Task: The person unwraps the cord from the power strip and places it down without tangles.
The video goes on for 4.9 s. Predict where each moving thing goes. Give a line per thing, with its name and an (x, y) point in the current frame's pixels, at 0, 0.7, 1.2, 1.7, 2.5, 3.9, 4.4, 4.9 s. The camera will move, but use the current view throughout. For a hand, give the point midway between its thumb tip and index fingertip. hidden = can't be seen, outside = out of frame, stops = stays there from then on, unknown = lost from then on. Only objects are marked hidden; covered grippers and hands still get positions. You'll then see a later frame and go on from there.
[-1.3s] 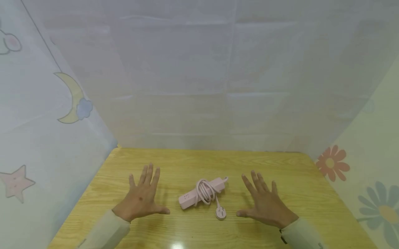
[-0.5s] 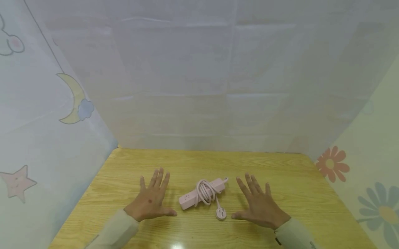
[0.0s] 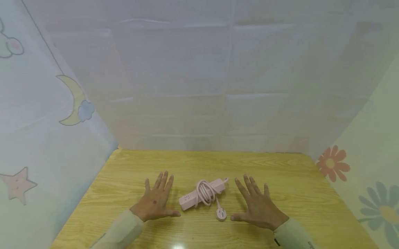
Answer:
left hand: (180, 196) (185, 200) (188, 203) (191, 204) (194, 204) (187, 198) (191, 195) (192, 195)

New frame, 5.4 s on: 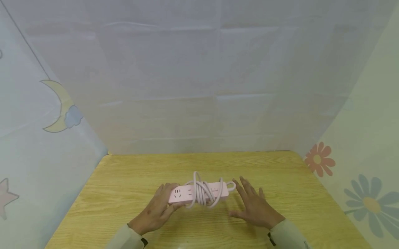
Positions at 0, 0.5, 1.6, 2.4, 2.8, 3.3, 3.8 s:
pink power strip with cord: (199, 192) (200, 193) (198, 193) (196, 186) stops
right hand: (235, 197) (226, 193) (229, 190) (231, 205) (231, 207) (232, 209) (242, 200)

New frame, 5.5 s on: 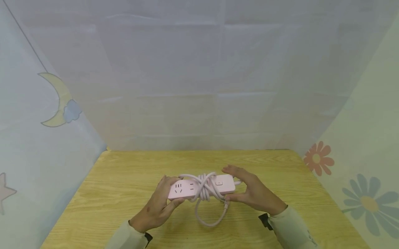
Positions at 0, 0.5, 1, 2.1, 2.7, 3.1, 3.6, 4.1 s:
pink power strip with cord: (202, 186) (202, 188) (201, 189) (202, 191) (203, 189) (205, 185) (208, 175) (207, 174)
left hand: (188, 190) (188, 192) (187, 193) (188, 195) (185, 192) (184, 189) (196, 192) (206, 198)
right hand: (228, 185) (226, 188) (225, 191) (226, 191) (227, 190) (230, 188) (233, 179) (232, 177)

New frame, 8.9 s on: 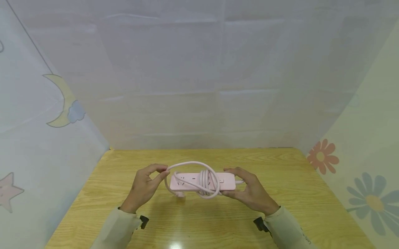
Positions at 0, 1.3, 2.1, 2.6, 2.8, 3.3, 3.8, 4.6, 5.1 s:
pink power strip with cord: (203, 181) (202, 181) (202, 180) (203, 179) (203, 178) (203, 175) (204, 173) stops
left hand: (173, 173) (170, 175) (169, 180) (167, 186) (167, 188) (166, 190) (165, 190) (165, 197) (167, 200)

